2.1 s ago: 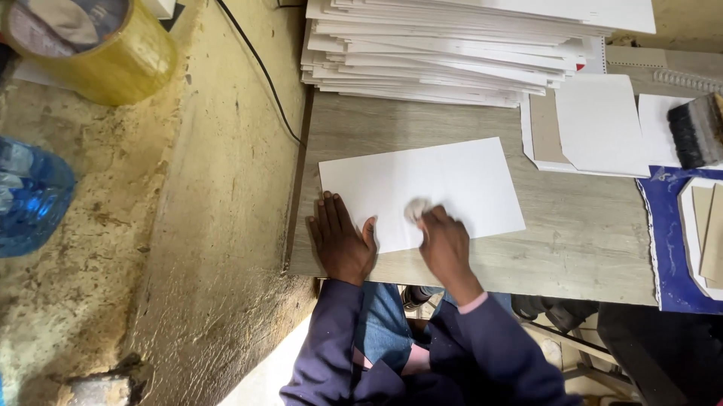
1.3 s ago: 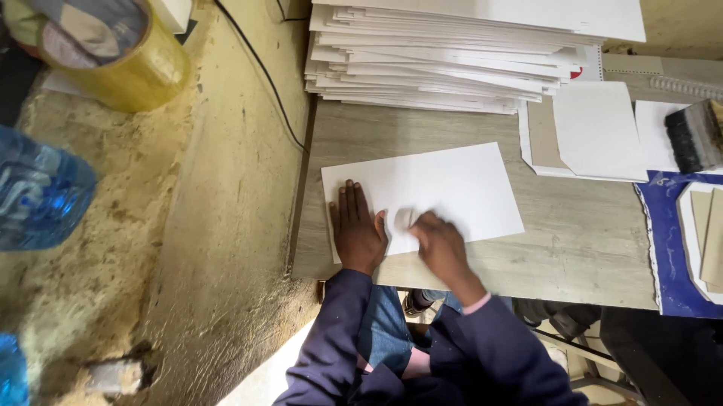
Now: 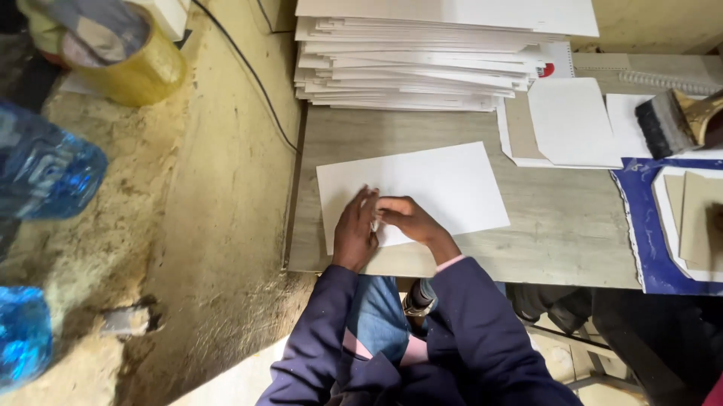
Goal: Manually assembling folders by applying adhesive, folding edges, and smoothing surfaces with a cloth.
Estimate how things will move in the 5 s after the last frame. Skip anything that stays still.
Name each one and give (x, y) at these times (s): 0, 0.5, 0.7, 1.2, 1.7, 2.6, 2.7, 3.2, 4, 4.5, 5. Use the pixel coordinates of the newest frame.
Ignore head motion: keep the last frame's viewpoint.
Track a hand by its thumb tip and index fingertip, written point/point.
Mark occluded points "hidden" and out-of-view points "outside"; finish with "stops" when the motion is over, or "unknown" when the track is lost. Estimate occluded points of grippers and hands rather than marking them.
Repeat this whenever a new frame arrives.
crumpled white cloth: (376, 219) (311, 226) (327, 228) (332, 231) (330, 239) (372, 188) (393, 155) (395, 135) stops
white folder cover with cardboard panels: (412, 196) (445, 236) (480, 180) outside (431, 5) stops
white folder cover with cardboard panels marked 14B: (558, 123) (558, 123) (558, 123) (558, 123) (559, 128) (532, 194) (514, 218) (474, 265) (458, 249) (428, 247) (425, 228)
left hand: (369, 231)/(375, 191) (310, 233)/(306, 209) (326, 247)/(325, 214) (325, 246)/(326, 215) (327, 245)/(331, 220) (386, 177)/(383, 166) (432, 165)/(395, 130) (419, 290)/(415, 287) (396, 251)/(391, 233) (341, 198)/(340, 195) (352, 184)/(346, 174)
right hand: (377, 215)/(368, 208) (428, 287)/(417, 260) (519, 211)/(512, 210) outside (599, 127)/(618, 126) (573, 212)/(572, 207) (561, 233)/(558, 225) (517, 263)/(507, 243) (547, 234)/(510, 224) (511, 198)/(506, 198) (489, 193)/(492, 180)

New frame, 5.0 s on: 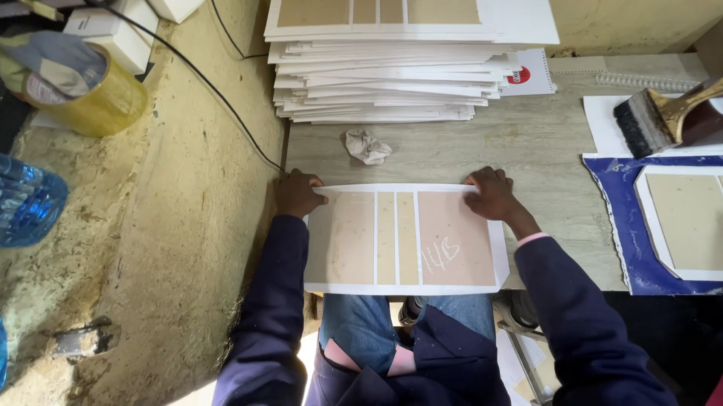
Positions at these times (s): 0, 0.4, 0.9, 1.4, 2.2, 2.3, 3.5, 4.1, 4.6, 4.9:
crumpled white cloth: (366, 147) (366, 147) (366, 147) (366, 147) (350, 144) (352, 151) (326, 164) stops
white folder cover with cardboard panels marked 14B: (400, 238) (399, 237) (396, 244) (396, 246) (390, 242) (391, 241) (386, 245) (395, 285) (399, 226) (440, 218)
left hand: (328, 198)/(322, 188) (352, 203)/(355, 184) (381, 214)/(384, 194) (370, 210)/(370, 193) (351, 212)/(344, 193) (349, 212)/(344, 195) (394, 298)/(368, 332) (349, 278)/(343, 274) (340, 270)/(328, 263) (331, 213)/(324, 216)
right hand: (464, 199)/(467, 187) (392, 214)/(406, 186) (389, 214)/(399, 202) (394, 216)/(415, 198) (357, 164)/(351, 150) (351, 173)/(349, 167) (360, 162)/(362, 149) (344, 265)/(302, 226) (473, 150)/(473, 154) (555, 129)/(554, 118)

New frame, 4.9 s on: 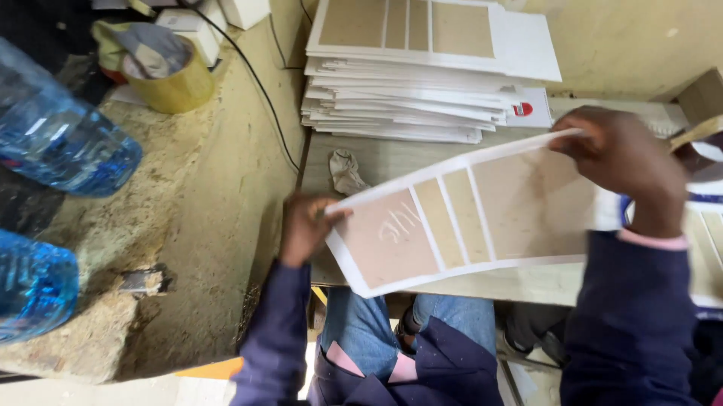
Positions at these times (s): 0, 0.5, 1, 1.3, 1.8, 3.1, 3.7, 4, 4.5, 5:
crumpled white cloth: (346, 171) (346, 171) (344, 157) (347, 146) (347, 146) (347, 146) (368, 180) (474, 181) (388, 177) (388, 177)
white folder cover with cardboard panels marked 14B: (454, 217) (416, 225) (419, 239) (419, 243) (421, 246) (423, 239) (417, 238) (420, 243) (420, 257) (404, 281)
left hand: (352, 208)/(345, 210) (353, 188)/(352, 182) (363, 182)/(357, 178) (401, 217)/(396, 199) (407, 222)/(402, 205) (369, 215)/(360, 196) (362, 214)/(358, 202) (363, 222)/(354, 205) (346, 300)/(341, 299) (330, 225)/(329, 225)
right hand: (559, 146)/(558, 137) (409, 206)/(426, 184) (403, 223)/(416, 196) (400, 221)/(415, 200) (407, 223)/(414, 212) (441, 220)/(470, 204) (376, 204)/(377, 200) (497, 198)/(493, 197) (426, 214)/(433, 212) (433, 207)/(427, 203)

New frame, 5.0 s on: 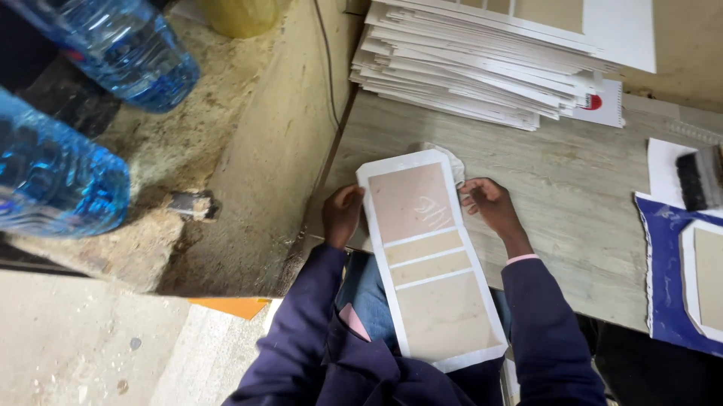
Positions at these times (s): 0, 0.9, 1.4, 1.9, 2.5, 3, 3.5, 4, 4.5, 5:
crumpled white cloth: (451, 161) (451, 161) (451, 161) (451, 161) (451, 161) (451, 161) (451, 161) (451, 161) (464, 99) (554, 140)
white folder cover with cardboard panels marked 14B: (427, 257) (435, 253) stops
left hand: (362, 188)/(360, 188) (404, 156)/(408, 154) (409, 156)/(412, 155) (418, 161)/(421, 159) (412, 167)/(422, 161) (407, 159)/(412, 162) (413, 183)/(415, 175) (418, 180)/(419, 175) (418, 183)/(425, 178) (413, 181)/(420, 181)
right hand: (471, 188)/(465, 183) (491, 168)/(493, 165) (507, 173)/(503, 171) (510, 177)/(508, 179) (515, 179)/(514, 181) (497, 174)/(492, 176) (421, 182)/(443, 159) (438, 194)/(469, 167) (415, 150)/(410, 144) (500, 188)/(483, 172)

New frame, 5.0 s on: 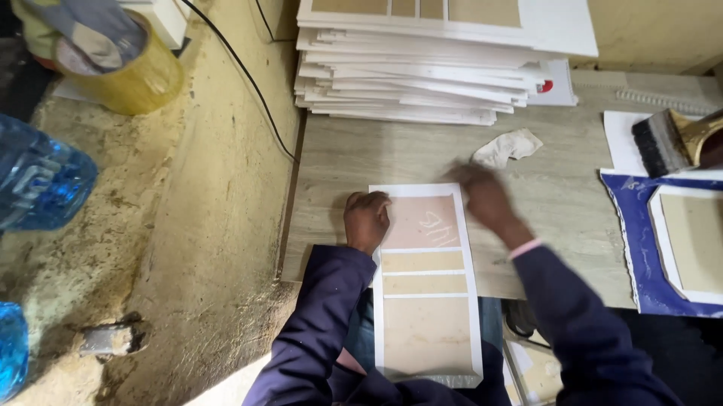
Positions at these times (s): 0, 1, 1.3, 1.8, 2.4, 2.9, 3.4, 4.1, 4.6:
crumpled white cloth: (506, 149) (506, 149) (506, 149) (506, 149) (506, 149) (506, 149) (506, 149) (506, 149) (479, 145)
white folder cover with cardboard panels marked 14B: (424, 274) (435, 255) (417, 266) (416, 274) (416, 276) (418, 276) (416, 271) (415, 277) (420, 273)
left hand: (382, 203)/(389, 203) (328, 182)/(354, 176) (365, 183)/(372, 177) (361, 188)/(361, 182) (359, 197)/(361, 190) (366, 195)/(370, 188) (374, 199)/(375, 190) (381, 205)/(390, 198) (390, 199)/(392, 190)
right hand: (471, 194)/(451, 179) (498, 189)/(509, 186) (471, 184)/(464, 182) (462, 181)/(462, 180) (466, 185)/(460, 190) (472, 188)/(462, 195) (382, 205)/(389, 180) (395, 209)/(415, 194) (478, 152)/(480, 148)

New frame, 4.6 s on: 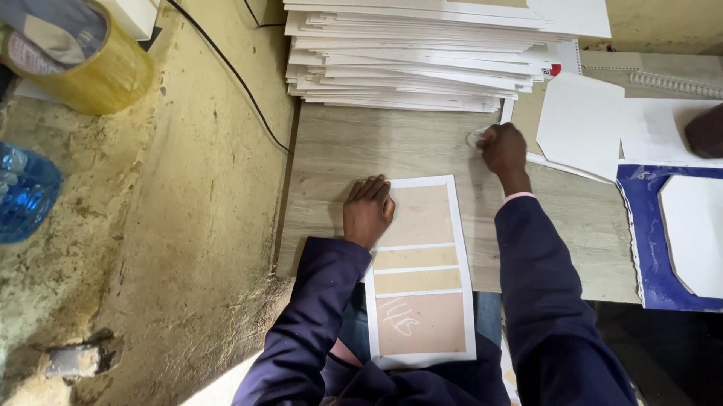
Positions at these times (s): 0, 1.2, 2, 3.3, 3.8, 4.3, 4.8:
crumpled white cloth: (479, 138) (549, 228) (626, 277) (459, 125) (480, 188) (472, 196) (439, 138)
white folder cover with cardboard panels marked 14B: (417, 270) (416, 273) (478, 181) (420, 208) stops
left hand: (387, 194)/(389, 185) (369, 285)/(360, 280) (472, 254)/(491, 209) (412, 209)/(389, 182) (411, 211)/(387, 182) (402, 207)/(386, 181) (393, 204)/(382, 181)
right hand: (480, 141)/(482, 138) (496, 220)/(498, 218) (494, 222)/(498, 219) (427, 190)/(427, 191) (449, 234)/(448, 233) (438, 246)/(434, 249) (420, 189)/(421, 190)

